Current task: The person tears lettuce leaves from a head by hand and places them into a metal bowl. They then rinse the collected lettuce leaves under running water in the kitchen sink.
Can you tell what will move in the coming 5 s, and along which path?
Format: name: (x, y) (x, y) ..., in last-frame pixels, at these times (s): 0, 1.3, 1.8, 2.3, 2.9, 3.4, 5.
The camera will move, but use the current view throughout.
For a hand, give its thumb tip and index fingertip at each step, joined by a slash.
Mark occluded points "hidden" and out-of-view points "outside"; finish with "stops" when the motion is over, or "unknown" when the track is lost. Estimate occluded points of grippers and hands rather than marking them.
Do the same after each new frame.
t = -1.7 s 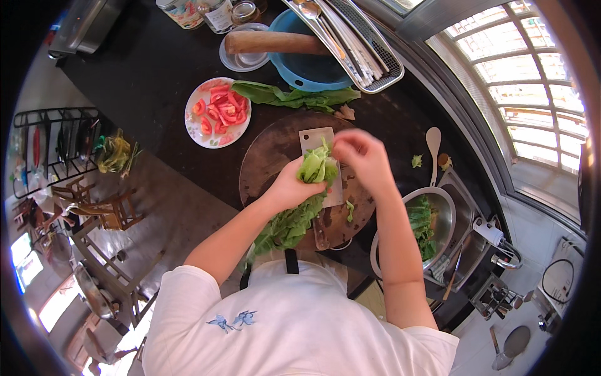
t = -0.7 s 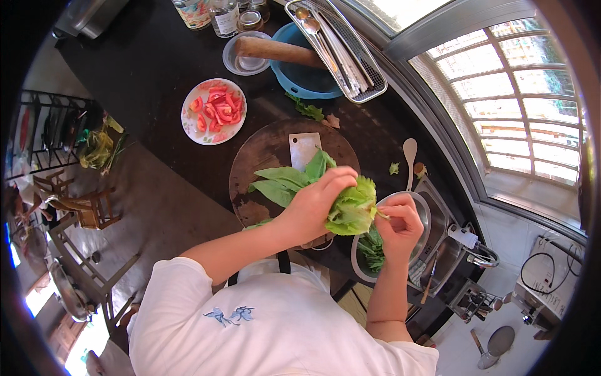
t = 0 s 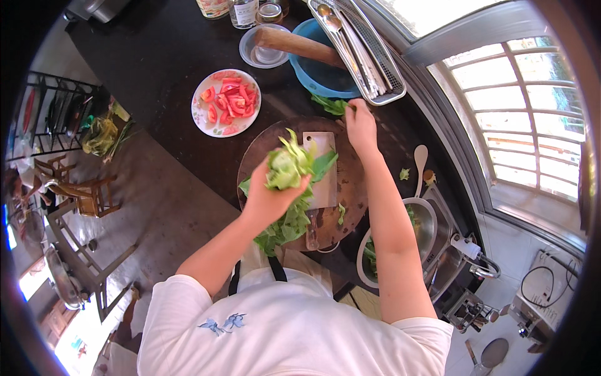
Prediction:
bunch of green lettuce leaves: (285, 188) (447, 293) (446, 301) (452, 297) (438, 286) (421, 268) (407, 273)
long green lettuce leaf: (317, 167) (441, 290) (431, 294) (441, 285) (420, 281) (403, 264) hidden
left hand: (307, 180)/(297, 159) (443, 297)/(464, 287) (436, 299)/(458, 291) (439, 295)/(463, 286) (431, 284)/(444, 276) (423, 268)/(431, 264) (413, 278)/(419, 272)
right hand: (347, 110)/(350, 107) (463, 317)/(479, 305) (454, 307)/(465, 304) (459, 305)/(470, 305) (447, 292)/(456, 288) (435, 277)/(436, 274) (452, 262)/(446, 267)

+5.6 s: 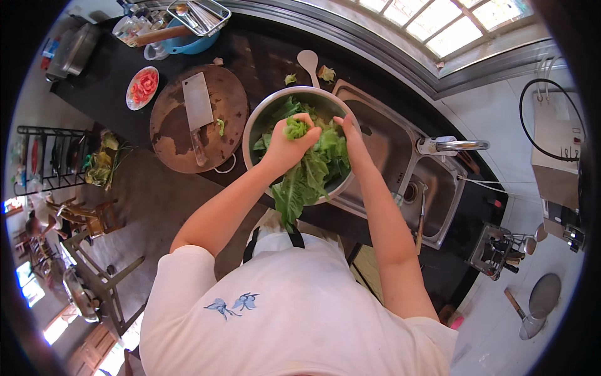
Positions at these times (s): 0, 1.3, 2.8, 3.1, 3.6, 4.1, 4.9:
bunch of green lettuce leaves: (302, 164) (346, 174) (313, 152) (322, 155) (336, 155) (306, 147) (401, 176)
left hand: (319, 132)/(311, 138) (309, 121)/(294, 112) (308, 112)/(312, 132) (329, 120)/(325, 142) (340, 166)/(335, 171) (308, 172)/(305, 162) (256, 169)/(241, 156)
right hand: (342, 121)/(338, 117) (367, 127)/(371, 144) (311, 146)/(317, 150) (310, 160)/(317, 166) (361, 135)/(346, 140) (351, 132)/(344, 129) (325, 138)/(326, 133)

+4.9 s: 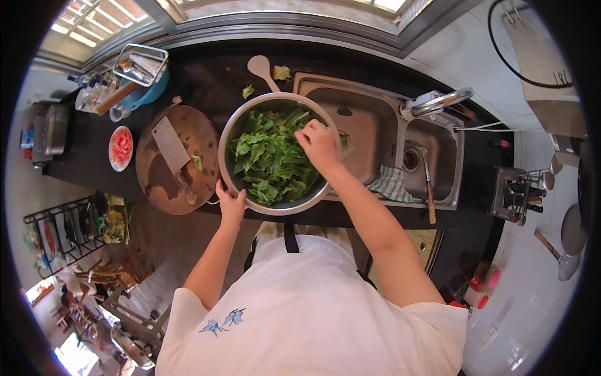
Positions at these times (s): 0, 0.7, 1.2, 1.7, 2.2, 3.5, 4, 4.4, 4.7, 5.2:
bunch of green lettuce leaves: (275, 156) (275, 156) (275, 156) (275, 156) (275, 156) (275, 156) (347, 170) (351, 167) (347, 154) (342, 151)
large metal bowl: (279, 153) (343, 149) (348, 157) (351, 157) (353, 162) (347, 159) (345, 162) (346, 161) (344, 148) (340, 148)
left hand: (244, 189)/(229, 181) (310, 183)/(306, 180) (318, 188)/(315, 189) (322, 184)/(317, 182) (314, 181)/(302, 168) (362, 148)/(358, 139) (370, 152)/(369, 142) (361, 139)/(361, 134) (345, 133)/(345, 126) (334, 147)/(334, 134)
right hand: (300, 139)/(300, 133) (422, 129)/(435, 116) (409, 129)/(415, 123) (393, 152)/(395, 147) (392, 169)/(395, 167) (392, 166)/(394, 164) (390, 169)/(392, 167) (390, 168)/(392, 166) (386, 153)/(389, 148) (378, 146)/(383, 136)

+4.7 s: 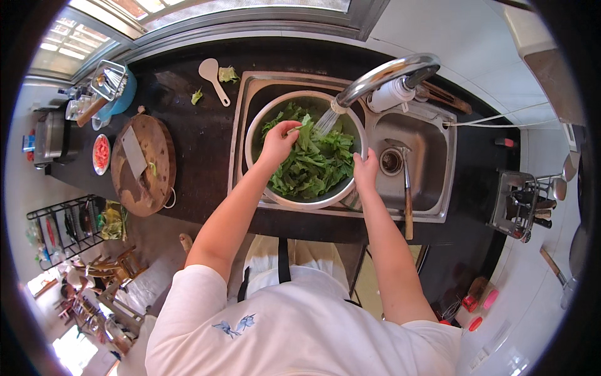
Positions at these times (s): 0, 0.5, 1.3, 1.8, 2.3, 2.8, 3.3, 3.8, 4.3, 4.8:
bunch of green lettuce leaves: (308, 156) (303, 150) (294, 142) (295, 142) (290, 143) (293, 143) (294, 143) (293, 139) stops
left hand: (298, 133)/(300, 125) (295, 148)/(295, 134) (301, 154)/(303, 145) (305, 168)/(303, 164) (308, 162)/(306, 159) (296, 163)/(294, 154) (282, 153)/(280, 145) (296, 174)/(294, 173) (287, 152)/(287, 155) (288, 160)/(290, 153)
right hand: (355, 154)/(360, 149) (349, 146)/(355, 135) (313, 146)/(314, 138) (311, 167)/(312, 163) (318, 158)/(316, 159) (332, 150)/(335, 144) (319, 166)/(321, 156) (301, 175)/(303, 169) (325, 149)/(327, 150) (306, 160)/(307, 148)

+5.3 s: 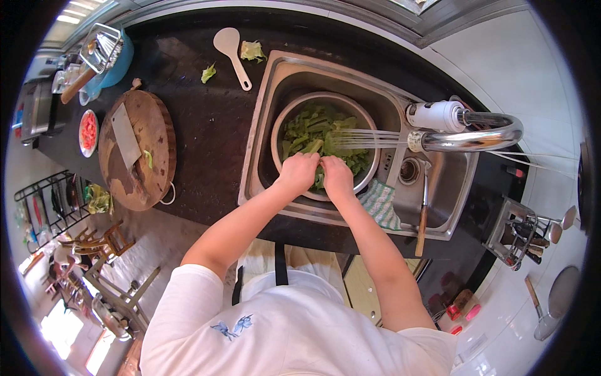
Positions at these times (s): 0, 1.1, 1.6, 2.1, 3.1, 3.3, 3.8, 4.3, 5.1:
left hand: (313, 166)/(312, 162) (304, 161)/(308, 154) (306, 155)/(307, 148) (317, 160)/(314, 156) (321, 155)/(319, 142) (302, 132)/(293, 120) (323, 147)/(311, 130) (311, 170)/(318, 152) (305, 144)/(304, 138)
right hand: (321, 164)/(323, 161) (330, 171)/(331, 162) (352, 162)/(348, 152) (331, 150)/(335, 155) (350, 154)/(354, 146) (352, 144)/(362, 136) (333, 141)/(338, 136) (349, 167)/(347, 157) (333, 167)/(329, 153)

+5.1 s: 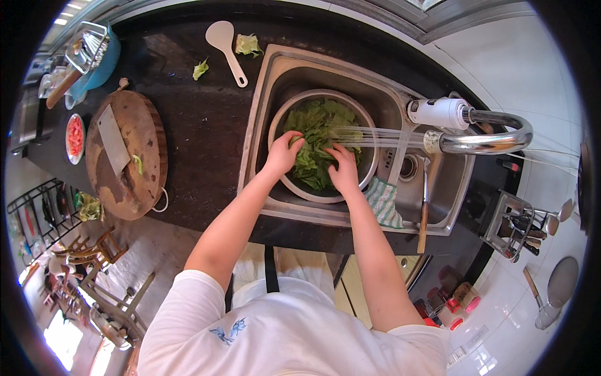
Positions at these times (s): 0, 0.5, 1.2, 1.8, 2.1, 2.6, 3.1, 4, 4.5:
left hand: (303, 142)/(301, 136) (313, 157)/(315, 139) (308, 173)/(309, 164) (304, 165)/(308, 157) (301, 155)/(302, 134) (298, 157)/(320, 139) (327, 149)/(327, 139) (313, 159)/(312, 153) (314, 151)/(314, 148)
right hand: (332, 165)/(327, 151) (330, 157)/(334, 151) (314, 170)/(319, 162) (332, 158)/(328, 157) (354, 153)/(361, 134) (343, 158)/(350, 145) (344, 157)/(348, 149) (323, 146)/(324, 152) (322, 143)/(325, 151)

